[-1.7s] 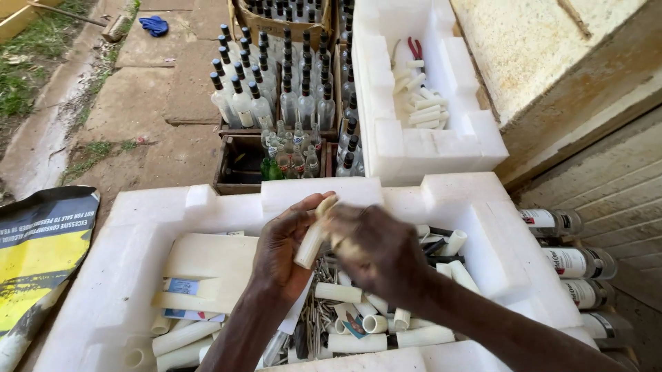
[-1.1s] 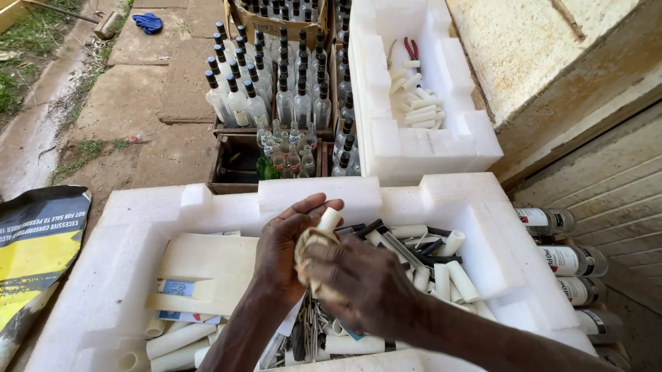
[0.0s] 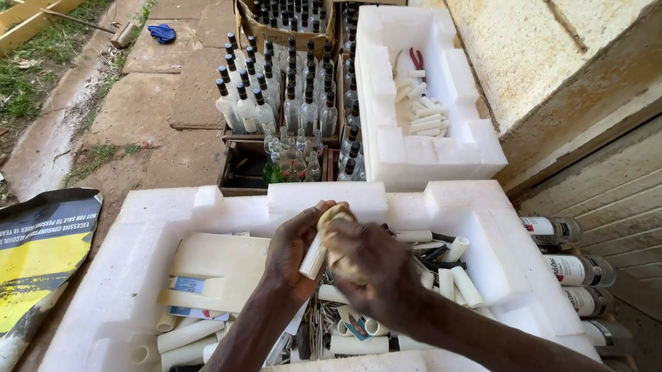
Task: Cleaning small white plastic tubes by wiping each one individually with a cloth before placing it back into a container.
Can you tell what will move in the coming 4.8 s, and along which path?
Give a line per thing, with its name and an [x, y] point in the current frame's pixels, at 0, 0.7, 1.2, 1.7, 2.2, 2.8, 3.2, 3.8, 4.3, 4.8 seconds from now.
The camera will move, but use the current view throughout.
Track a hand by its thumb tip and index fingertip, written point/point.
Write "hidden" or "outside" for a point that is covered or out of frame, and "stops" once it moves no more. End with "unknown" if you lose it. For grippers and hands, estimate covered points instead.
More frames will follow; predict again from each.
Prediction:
beige cloth: [340, 240] [326, 265] [341, 237] [374, 220] [339, 244] [323, 260] [339, 244] [376, 210] [363, 330] [366, 291]
white ribbed plastic tube: [316, 253] [336, 230] [328, 232] [320, 234] [319, 241] [322, 230] [323, 229] [324, 242] [308, 242] [334, 219]
left hand: [325, 206]/[340, 205] [293, 198]/[333, 190] [293, 200]/[319, 187] [329, 216]/[331, 201] [326, 211]/[336, 204] [319, 213]/[329, 209] [321, 209]/[333, 205] [327, 212]/[338, 207] [299, 198]/[312, 199] [301, 198]/[299, 189]
right hand: [332, 265]/[328, 241] [313, 285]/[304, 269] [327, 268]/[314, 248] [360, 227]/[359, 200] [329, 266]/[324, 262] [315, 292]/[305, 280] [320, 281]/[312, 262] [362, 207]/[363, 185] [320, 284]/[310, 292] [343, 243]/[332, 258]

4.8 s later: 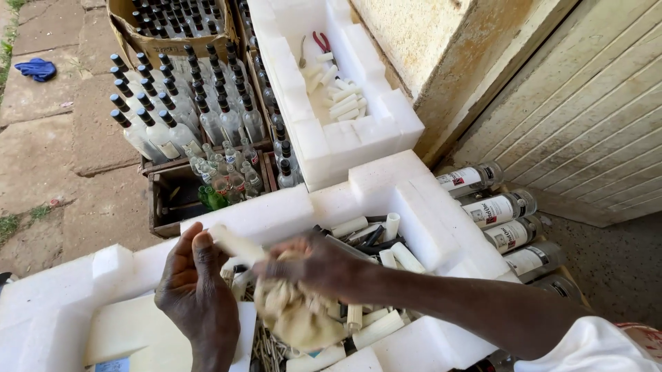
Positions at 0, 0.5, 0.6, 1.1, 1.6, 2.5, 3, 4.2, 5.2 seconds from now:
beige cloth: [296, 310] [350, 127] [348, 119] [348, 244] [344, 235] [312, 283] [305, 281] [305, 280] [270, 252]
white ribbed plastic tube: [241, 248] [346, 88] [343, 93] [319, 127] stops
white ribbed plastic tube: [283, 317] [283, 317] [283, 317] [283, 317] [280, 284] [264, 267] [253, 262] [247, 250] [250, 239]
left hand: [201, 237]/[200, 225] [256, 245]/[257, 235] [261, 249]/[261, 239] [297, 295]/[299, 288] [274, 282]/[288, 250] [253, 245]/[253, 247] [232, 244]/[220, 227] [242, 241]/[252, 232] [301, 271]/[258, 211]
right hand: [255, 271]/[254, 287] [346, 87]/[349, 105] [346, 76]/[348, 95] [312, 240]/[316, 243] [310, 227]/[312, 226] [286, 295]/[289, 292] [281, 279]/[287, 283] [269, 273]/[289, 283] [286, 249]/[281, 220]

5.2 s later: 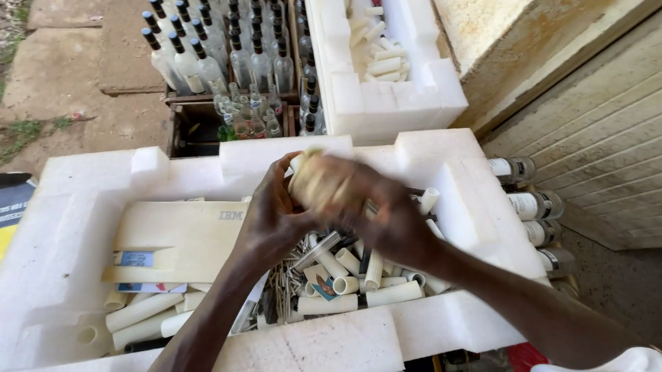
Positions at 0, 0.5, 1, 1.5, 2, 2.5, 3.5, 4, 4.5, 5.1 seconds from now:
beige cloth: [319, 184] [328, 202] [339, 199] [339, 189] [351, 198] [345, 189] [348, 195] [348, 184] [350, 194] [352, 199]
white ribbed plastic tube: [300, 168] [308, 178] [316, 188] [354, 220] [337, 194] [357, 220] [321, 182] [351, 219] [345, 205] [337, 187]
left hand: [340, 214]/[305, 147] [353, 236]/[338, 182] [343, 223]/[311, 167] [366, 247]/[340, 196] [353, 237]/[326, 162] [360, 235]/[330, 165] [348, 218]/[314, 145] [359, 234]/[338, 170] [358, 240]/[344, 167] [357, 239]/[336, 157]
right hand: [338, 184]/[335, 156] [319, 192]/[317, 169] [321, 195]/[317, 159] [335, 162]/[316, 173] [341, 180]/[329, 180] [329, 176]/[322, 165] [339, 186]/[326, 167] [335, 166]/[330, 165] [337, 178]/[332, 174] [345, 185]/[337, 175]

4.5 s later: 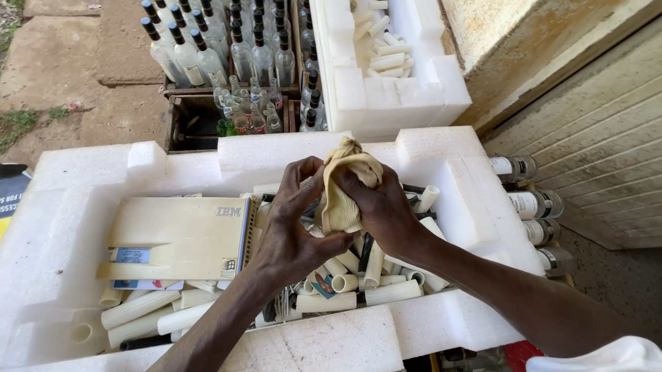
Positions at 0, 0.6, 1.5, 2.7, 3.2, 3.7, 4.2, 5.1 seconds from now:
beige cloth: [346, 188] [349, 194] [342, 194] [347, 198] [347, 215] [347, 190] [345, 209] [342, 216]
white ribbed plastic tube: [342, 200] [334, 182] [320, 184] [348, 231] [325, 187] [347, 216] [321, 183] [324, 184]
left hand: [355, 236]/[341, 161] [354, 234]/[333, 150] [345, 222]/[321, 160] [355, 249]/[332, 174] [338, 229]/[325, 156] [350, 233]/[336, 167] [347, 219]/[319, 155] [346, 228]/[325, 151]
right hand: [334, 172]/[329, 168] [342, 179]/[334, 169] [325, 209]/[328, 173] [340, 182]/[325, 182] [350, 217]/[342, 200] [339, 168]/[329, 171] [337, 210]/[330, 203] [337, 194]/[330, 198]

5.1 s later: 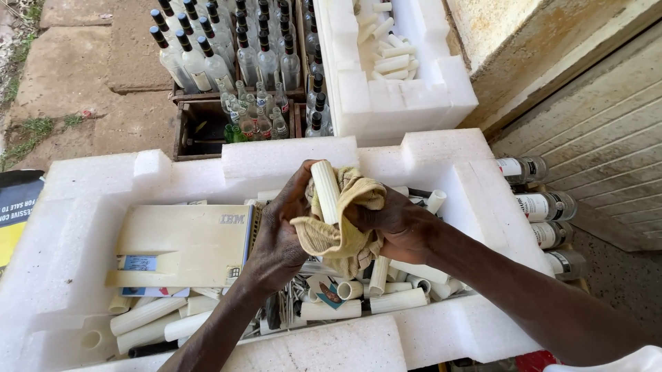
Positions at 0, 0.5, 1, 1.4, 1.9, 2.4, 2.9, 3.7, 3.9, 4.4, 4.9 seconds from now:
beige cloth: [344, 222] [346, 197] [348, 206] [346, 201] [345, 198] [346, 221] [345, 203] [342, 216] [344, 218] [342, 203] [332, 237]
white ribbed plastic tube: [326, 191] [348, 223] [350, 224] [352, 225] [354, 226] [334, 197] [339, 201] [326, 187] [325, 186] [346, 226] [329, 196]
left hand: [347, 236]/[327, 157] [358, 243]/[337, 167] [358, 245]/[331, 163] [363, 234]/[342, 157] [362, 243]/[345, 172] [364, 247]/[339, 157] [369, 250]/[343, 162] [359, 237]/[335, 159] [350, 237]/[328, 156] [358, 246]/[345, 168] [342, 239]/[342, 166]
right hand: [339, 200]/[333, 205] [342, 177]/[313, 186] [339, 185]/[331, 185] [337, 175]/[330, 177] [334, 171]/[324, 175] [343, 198]/[334, 196] [344, 179]/[323, 187] [330, 189]/[315, 188] [327, 207]/[324, 200] [327, 193]/[313, 187] [349, 236]/[323, 221]

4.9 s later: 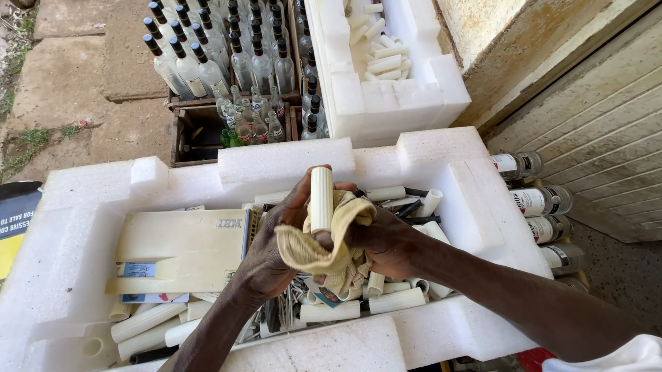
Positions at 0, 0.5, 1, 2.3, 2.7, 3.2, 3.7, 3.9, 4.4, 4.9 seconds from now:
beige cloth: [326, 240] [344, 217] [335, 222] [341, 209] [337, 218] [341, 214] [339, 209] [347, 212] [336, 211] [338, 214]
white ribbed plastic tube: [321, 199] hidden hidden [324, 186] [322, 195] [324, 194] [326, 194] [328, 193] hidden hidden
left hand: [334, 243]/[333, 169] [350, 243]/[328, 174] [349, 256]/[335, 177] [356, 247]/[337, 169] [343, 235]/[325, 170] [345, 250]/[334, 174] [331, 245]/[328, 182] [347, 244]/[325, 170] [339, 249]/[330, 182] [344, 254]/[334, 187]
right hand: [342, 239]/[317, 224] [334, 188]/[321, 192] [324, 199]/[316, 201] [338, 176]/[320, 184] [324, 223]/[324, 182] [334, 170]/[315, 186] [321, 198]/[326, 203] [335, 175]/[317, 179] [323, 188]/[327, 211] [313, 187]/[307, 192]

